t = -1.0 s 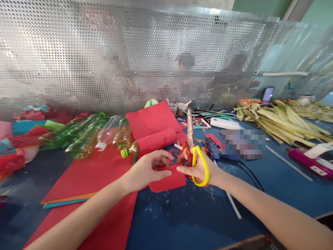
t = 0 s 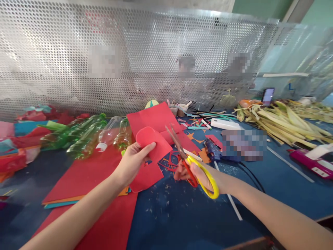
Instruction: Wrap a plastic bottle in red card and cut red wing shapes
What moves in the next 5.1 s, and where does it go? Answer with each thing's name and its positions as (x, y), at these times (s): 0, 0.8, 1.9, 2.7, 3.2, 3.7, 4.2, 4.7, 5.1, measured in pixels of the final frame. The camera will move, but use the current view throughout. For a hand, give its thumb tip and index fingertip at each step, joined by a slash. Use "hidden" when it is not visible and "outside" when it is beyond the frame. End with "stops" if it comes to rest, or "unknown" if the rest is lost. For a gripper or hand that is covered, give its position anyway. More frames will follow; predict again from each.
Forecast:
yellow and red handled scissors: (189, 162) (187, 164) (185, 173) stops
red card wing shape: (154, 144) (150, 142) (147, 140) stops
right hand: (187, 165)/(185, 179) (180, 173)/(192, 182) (182, 185)/(184, 188) (185, 188)/(183, 188) (186, 186)/(184, 186) (185, 184)/(186, 185) (184, 184)/(190, 186) stops

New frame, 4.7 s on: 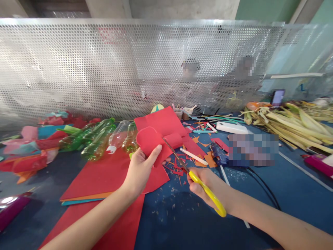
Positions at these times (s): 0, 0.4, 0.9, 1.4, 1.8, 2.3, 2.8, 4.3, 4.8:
yellow and red handled scissors: (191, 174) (191, 174) (193, 175) (192, 174) (192, 174) (192, 174) (191, 172) (194, 142) (192, 145)
red card wing shape: (154, 144) (154, 144) (161, 148) (163, 149) (162, 150) (162, 150) (167, 153) (154, 159) (155, 166)
left hand: (164, 144)/(164, 144) (159, 144)/(163, 145) (167, 148)/(169, 158) (169, 150)/(170, 160) (169, 150)/(171, 158) (168, 149)/(171, 159) (175, 153)/(177, 164) (157, 161)/(159, 156) (158, 169)/(161, 167)
right hand: (189, 184)/(195, 188) (188, 185)/(195, 189) (195, 186)/(196, 191) (193, 185)/(196, 189) (188, 183)/(196, 186) (189, 184)/(195, 187) (189, 182)/(195, 185) (195, 147)/(195, 145) (193, 147)/(197, 141)

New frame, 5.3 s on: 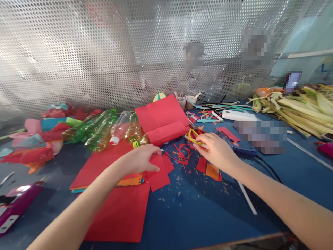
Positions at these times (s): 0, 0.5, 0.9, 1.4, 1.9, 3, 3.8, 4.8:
red card wing shape: (158, 174) (168, 168) (170, 158) (170, 162) (175, 164) (170, 160) (153, 157) (153, 157)
red card wing shape: (168, 164) (168, 164) (188, 161) (184, 159) (188, 174) (187, 157) stops
red card sheet: (161, 112) (161, 112) (161, 112) (161, 112) (161, 112) (161, 112) (161, 112) (163, 89)
left hand: (158, 169)/(161, 157) (170, 163)/(176, 150) (176, 152)/(174, 148) (174, 142)/(178, 151) (185, 166)/(183, 150) (166, 150)/(172, 147) (183, 168)/(185, 160) (182, 168)/(184, 158)
right hand: (195, 144)/(196, 145) (184, 167)/(182, 148) (195, 159)/(195, 156) (192, 167)/(192, 166) (188, 164)/(190, 159) (200, 153)/(187, 143) (192, 144)/(189, 137) (180, 98)/(181, 98)

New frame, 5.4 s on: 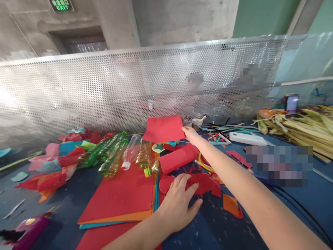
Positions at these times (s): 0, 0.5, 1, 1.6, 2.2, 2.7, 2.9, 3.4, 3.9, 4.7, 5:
red card sheet: (168, 125) (162, 133) (156, 131) (162, 134) stops
red card strip: hidden hidden hidden (175, 144) (167, 136) (195, 156) (197, 177) (188, 172) (192, 187) (205, 194) (209, 189)
left hand: (198, 199)/(199, 185) (198, 199)/(199, 185) (199, 200)/(199, 186) (199, 200)/(198, 185) (198, 198)/(197, 184) (197, 189)/(195, 174) (200, 184)/(201, 180) (191, 174)/(191, 170) (194, 179)/(193, 175) (206, 204)/(211, 209) (202, 204)/(204, 191)

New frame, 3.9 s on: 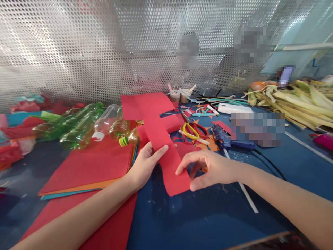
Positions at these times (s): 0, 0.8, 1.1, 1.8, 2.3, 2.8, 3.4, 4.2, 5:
red card strip: (166, 154) (180, 160) (184, 155) (183, 149) (183, 148) (178, 143) (178, 142) (176, 138) (176, 139)
left hand: (170, 146)/(170, 143) (180, 170)/(185, 174) (175, 169)/(181, 158) (183, 164)/(184, 167) (183, 163)/(183, 169) (181, 159)/(181, 162) (182, 161)/(184, 162) (179, 155)/(181, 155) (181, 161)/(180, 156)
right hand: (187, 187)/(178, 177) (186, 152)/(192, 148) (189, 146)/(197, 145) (192, 140)/(194, 140) (194, 137)/(194, 137) (179, 162)/(179, 159) (181, 161)/(182, 161) (182, 156)/(185, 161) (179, 159)/(181, 159)

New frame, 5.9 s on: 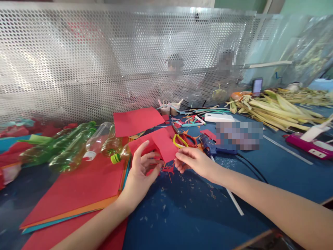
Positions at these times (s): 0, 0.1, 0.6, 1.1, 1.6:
yellow and red handled scissors: (181, 140) (181, 140) (178, 140) (180, 136) (180, 121)
red card strip: (165, 145) (162, 153) (161, 166) (164, 166) (159, 162)
left hand: (160, 164)/(151, 144) (160, 166)/(161, 151) (160, 167)/(162, 169) (161, 167)/(164, 170) (157, 157)/(162, 155)
right hand: (174, 155)/(177, 163) (173, 158)/(178, 168) (183, 151)/(177, 145) (183, 143)/(183, 147) (193, 130)/(188, 143)

